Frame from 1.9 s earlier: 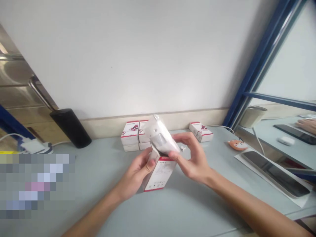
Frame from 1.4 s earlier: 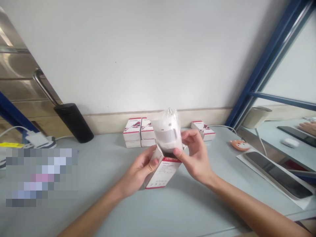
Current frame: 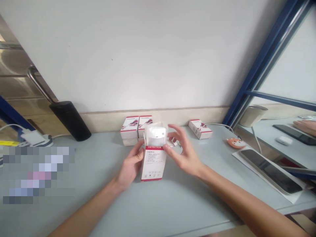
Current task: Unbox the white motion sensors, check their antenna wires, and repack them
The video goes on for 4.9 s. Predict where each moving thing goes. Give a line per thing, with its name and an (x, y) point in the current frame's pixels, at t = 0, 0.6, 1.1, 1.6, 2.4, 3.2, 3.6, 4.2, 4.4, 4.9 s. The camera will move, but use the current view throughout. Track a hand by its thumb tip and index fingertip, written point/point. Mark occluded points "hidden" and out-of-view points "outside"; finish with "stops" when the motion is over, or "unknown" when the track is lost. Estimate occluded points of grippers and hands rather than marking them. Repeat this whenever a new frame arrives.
white and red cardboard box: (154, 162) (154, 162) (157, 169) (156, 169) (153, 182) (154, 164) (150, 162) (154, 162) (155, 164) (156, 158)
white motion sensor in plastic bag: (156, 138) (155, 144) (155, 161) (156, 160) hidden hidden hidden hidden hidden hidden
white mounting bracket plate: (172, 140) (172, 140) (172, 140) (178, 127) hidden (151, 153) (151, 156) hidden hidden hidden
small white swivel mount: hidden hidden hidden (179, 147) hidden (182, 140) (158, 146) hidden hidden hidden
left hand: (147, 147)/(150, 139) (147, 149)/(150, 140) (152, 171)/(150, 149) (157, 173)/(145, 161) (157, 175)/(147, 162) (152, 165)/(146, 148) (153, 168)/(149, 150) (151, 162)/(161, 151) (151, 161)/(161, 150) (150, 155)/(154, 146)
right hand: (165, 147)/(167, 129) (165, 152)/(164, 151) (173, 140)/(170, 135) (180, 131)/(179, 126) (161, 157)/(156, 166) (181, 141)/(180, 139) (156, 147)/(161, 150) (165, 140)/(155, 138) (160, 146)/(155, 135) (162, 142)/(158, 135)

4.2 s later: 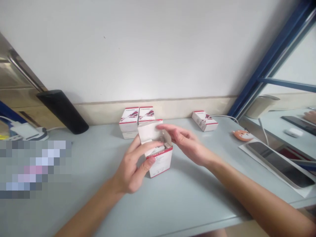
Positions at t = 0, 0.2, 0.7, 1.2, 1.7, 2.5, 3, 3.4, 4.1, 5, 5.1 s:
white and red cardboard box: (159, 158) (159, 159) (160, 152) (157, 154) (149, 145) (126, 108) (122, 111) (125, 111) stops
white and red cardboard box: (204, 121) (204, 121) (204, 121) (204, 121) (204, 121) (204, 121) (204, 121) (200, 117) (156, 146) (167, 156) (167, 158)
left hand: (154, 156)/(165, 144) (155, 156)/(165, 144) (153, 149)/(157, 139) (153, 149)/(150, 135) (135, 134)/(134, 132) (125, 128)/(125, 123) (123, 127)/(110, 117) (157, 153)/(157, 140) (161, 153)/(148, 134) (166, 166)/(170, 154) (167, 168)/(172, 158)
right hand: (170, 133)/(157, 130) (164, 139)/(157, 127) (167, 134)/(161, 126) (165, 140)/(159, 138) (154, 158)/(158, 122) (120, 122)/(114, 118) (136, 125)/(125, 115) (198, 119)/(204, 114) (165, 145)/(160, 135) (174, 126)/(170, 137) (168, 130)/(165, 141)

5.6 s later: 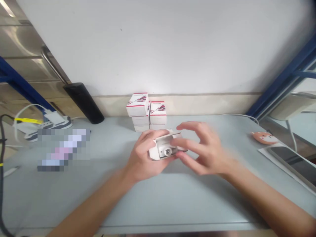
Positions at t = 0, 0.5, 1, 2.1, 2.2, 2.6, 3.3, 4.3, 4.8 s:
white and red cardboard box: (164, 145) (162, 141) (169, 140) (165, 138) (164, 139) (164, 139) (161, 136) (169, 133) (182, 114)
white motion sensor with antenna: hidden hidden hidden hidden hidden hidden (163, 134) (176, 130) (226, 104)
clear plastic bag: hidden hidden hidden hidden hidden hidden (163, 134) (178, 129) (233, 102)
white mounting bracket plate: (166, 151) (166, 141) (171, 141) (167, 139) (167, 140) (169, 141) (191, 133) (194, 132) (194, 132)
left hand: (174, 152)/(165, 139) (166, 143)/(164, 149) (163, 143)/(170, 148) (160, 142)/(166, 141) (163, 143)/(168, 145) (163, 143)/(168, 145) (159, 140)/(165, 137) (169, 139)/(183, 134) (188, 118)/(214, 97)
right hand: (180, 152)/(175, 146) (178, 140)/(172, 135) (180, 138)/(178, 139) (188, 135)/(183, 132) (179, 141)/(173, 133) (173, 145)/(171, 138) (196, 125)/(193, 126) (185, 126)/(185, 128) (286, 89)/(274, 91)

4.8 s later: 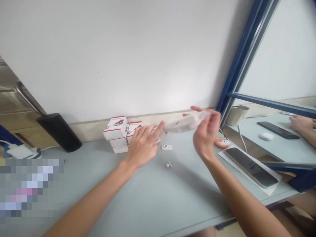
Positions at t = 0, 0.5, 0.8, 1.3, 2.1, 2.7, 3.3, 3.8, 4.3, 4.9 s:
white and red cardboard box: (152, 135) (155, 136) (159, 139) stops
white motion sensor with antenna: (179, 125) (193, 128) (180, 135) (150, 164) (145, 163) (141, 162) (144, 163) (145, 161) (130, 169) (130, 179)
clear plastic bag: (184, 123) (193, 128) (181, 134) (151, 160) (161, 128) (156, 134) (157, 135) hidden hidden hidden
left hand: (157, 138)/(165, 123) (177, 140)/(180, 127) (175, 136)/(175, 128) (147, 152)/(156, 154) (147, 155)/(151, 154) (138, 155)/(146, 153) (139, 159)/(151, 153) (140, 158)/(146, 150) (128, 157)/(139, 160) (134, 161)/(142, 175)
right hand: (207, 114)/(203, 115) (198, 122)/(199, 123) (190, 125)/(189, 128) (155, 145)/(158, 148) (164, 117)/(165, 116) (153, 130)/(154, 132) (153, 141)/(153, 146) (152, 142)/(153, 147) (176, 120)/(179, 125) (179, 120)/(183, 123)

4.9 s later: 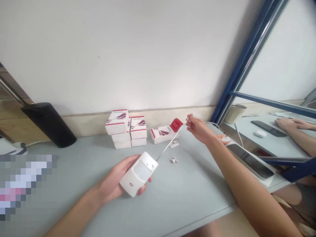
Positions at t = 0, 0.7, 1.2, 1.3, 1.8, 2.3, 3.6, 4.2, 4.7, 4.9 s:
white motion sensor with antenna: (139, 174) (139, 174) (139, 173) (140, 173) (142, 173) (144, 171) (142, 172) (141, 171) stops
left hand: (141, 156)/(150, 170) (141, 158)/(149, 167) (136, 165)/(149, 163) (136, 165)/(149, 162) (138, 166)/(152, 161) (139, 166)/(153, 160) (139, 163)/(151, 162) (136, 166)/(150, 160) (135, 165)/(149, 159) (135, 164)/(148, 160)

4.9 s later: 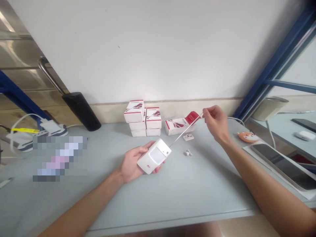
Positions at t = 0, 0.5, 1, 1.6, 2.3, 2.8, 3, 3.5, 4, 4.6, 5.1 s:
white motion sensor with antenna: (154, 156) (151, 154) (154, 147) (201, 107) (228, 103) (180, 140) (169, 157) (166, 149) (175, 137) (173, 136) (170, 137)
clear plastic bag: hidden hidden hidden hidden (182, 102) (148, 117) (146, 123) (154, 130) (182, 124) (182, 127) (177, 122)
left hand: (149, 150)/(162, 148) (147, 147)/(159, 146) (154, 140)/(159, 137) (178, 112)/(180, 110) (176, 104)/(179, 103) (149, 121)/(152, 117) (146, 122)/(152, 122) (159, 125)/(158, 129) (171, 132)/(169, 126) (168, 133)/(165, 131) (166, 134)/(163, 133)
right hand: (204, 109)/(205, 114) (176, 130)/(177, 134) (166, 142)/(163, 131) (202, 104)/(207, 96) (223, 99)/(235, 95) (174, 148)/(168, 124) (168, 166)/(155, 145) (164, 163)/(165, 132) (167, 143)/(176, 130) (171, 136)/(169, 132) (178, 130)/(171, 129)

